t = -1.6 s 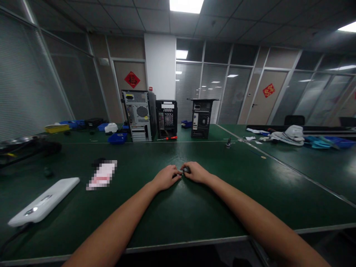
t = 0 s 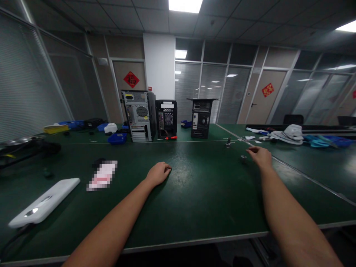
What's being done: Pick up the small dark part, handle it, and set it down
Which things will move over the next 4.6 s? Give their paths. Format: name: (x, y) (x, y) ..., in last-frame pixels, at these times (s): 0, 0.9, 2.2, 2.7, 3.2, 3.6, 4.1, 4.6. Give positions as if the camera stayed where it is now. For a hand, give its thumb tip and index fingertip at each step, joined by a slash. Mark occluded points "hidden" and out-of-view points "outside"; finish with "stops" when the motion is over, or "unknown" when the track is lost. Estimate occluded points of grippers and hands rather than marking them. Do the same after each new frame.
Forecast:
small dark metal part: (243, 158) hidden (189, 168) (182, 173) (185, 169) (182, 171) (191, 167) hidden
left hand: (170, 170)/(172, 170) (170, 170)/(172, 169) (182, 171)/(181, 174) (181, 169)/(180, 174) (181, 172)/(181, 171) (183, 176)/(180, 177) (183, 175)/(179, 175) (178, 173)/(176, 173)
right hand: (247, 151)/(249, 150) (242, 156)/(244, 157) (191, 168)/(185, 162) (183, 174)/(177, 167) (186, 170)/(180, 165) (180, 174)/(180, 172) (189, 167)/(188, 167) (236, 156)/(234, 155)

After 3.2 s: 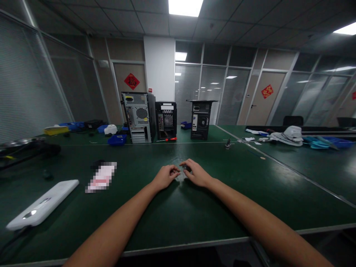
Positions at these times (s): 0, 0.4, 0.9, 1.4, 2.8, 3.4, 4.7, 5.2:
small dark metal part: (184, 171) (181, 173) (190, 169) hidden (242, 160) stops
right hand: (185, 172)/(179, 166) (179, 176)/(179, 174) (188, 169)/(187, 168) (235, 157)/(234, 157) (247, 153)/(246, 151) (242, 155)/(242, 155) stops

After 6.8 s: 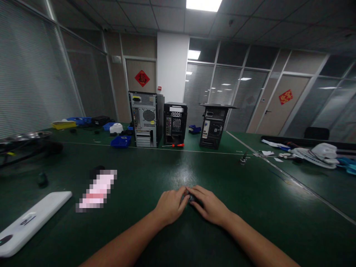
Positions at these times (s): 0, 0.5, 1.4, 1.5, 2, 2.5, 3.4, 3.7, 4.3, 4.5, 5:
small dark metal part: (190, 198) (193, 197) (248, 176) (254, 177) (255, 177) (256, 180) (257, 180) (257, 180) (192, 196) (191, 198) (195, 198)
left hand: (188, 196)/(187, 195) (190, 202)/(187, 203) (184, 195)/(179, 201) (184, 195)/(179, 201) (184, 196)/(179, 202) (184, 196)/(179, 202) (184, 196)/(178, 202) (184, 196)/(179, 203) (190, 200)/(187, 202) (189, 199)/(187, 199) (191, 205)/(189, 204)
right hand: (193, 204)/(184, 190) (193, 204)/(186, 195) (241, 174)/(242, 174) (249, 176)/(249, 175) (254, 176)/(255, 175) (260, 176)/(258, 173) (254, 177)/(257, 180) (252, 180)/(256, 178) (193, 203)/(186, 185) (192, 205)/(185, 189) (194, 203)/(187, 195)

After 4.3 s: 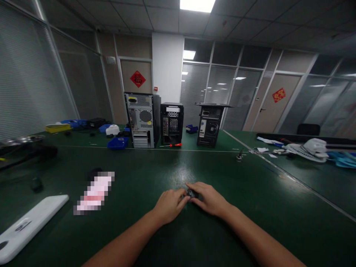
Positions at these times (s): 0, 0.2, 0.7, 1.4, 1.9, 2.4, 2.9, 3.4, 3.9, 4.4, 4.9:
small dark metal part: (190, 194) (189, 196) (193, 195) (212, 181) (251, 176) (254, 177) stops
right hand: (191, 200)/(184, 184) (191, 203)/(184, 188) (192, 200)/(186, 193) (209, 185)/(208, 181) (251, 174)/(248, 171) unknown

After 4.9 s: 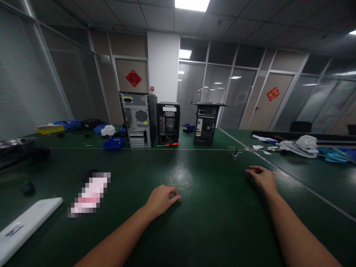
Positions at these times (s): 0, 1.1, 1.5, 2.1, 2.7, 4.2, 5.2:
small dark metal part: (248, 174) (248, 174) (248, 174) (247, 174) (245, 173) (189, 195) (250, 172)
left hand: (180, 197)/(177, 198) (180, 197)/(177, 199) (181, 198)/(177, 199) (180, 198)/(177, 198) (181, 197)/(177, 198) (187, 202)/(180, 201) (179, 192)/(171, 198)
right hand: (248, 170)/(250, 169) (250, 170)/(249, 169) (249, 171)/(248, 168) (248, 170)/(250, 172) (243, 172)/(245, 169) (185, 200)/(184, 197) (246, 172)/(246, 169)

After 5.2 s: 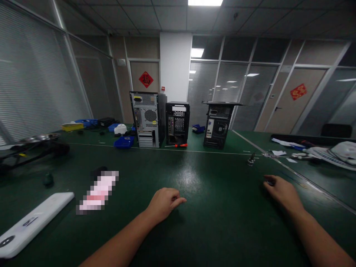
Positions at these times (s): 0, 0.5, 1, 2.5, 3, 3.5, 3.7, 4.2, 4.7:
small dark metal part: (270, 182) (268, 184) (267, 185) (261, 181) (195, 205) (194, 200) (195, 205) (215, 187) (266, 180)
left hand: (185, 200)/(176, 205) (185, 201)/(176, 207) (185, 201)/(176, 208) (185, 201)/(177, 208) (190, 207)/(188, 208) (188, 208)/(188, 206) (190, 210)/(188, 208) (189, 209)/(186, 209) (186, 203)/(183, 204)
right hand: (265, 183)/(265, 179) (266, 181)/(262, 176) (271, 180)/(270, 178) (259, 181)/(260, 176) (196, 212)/(187, 202) (195, 205)/(189, 193) (193, 212)/(185, 202) (212, 191)/(207, 185) (260, 181)/(262, 179)

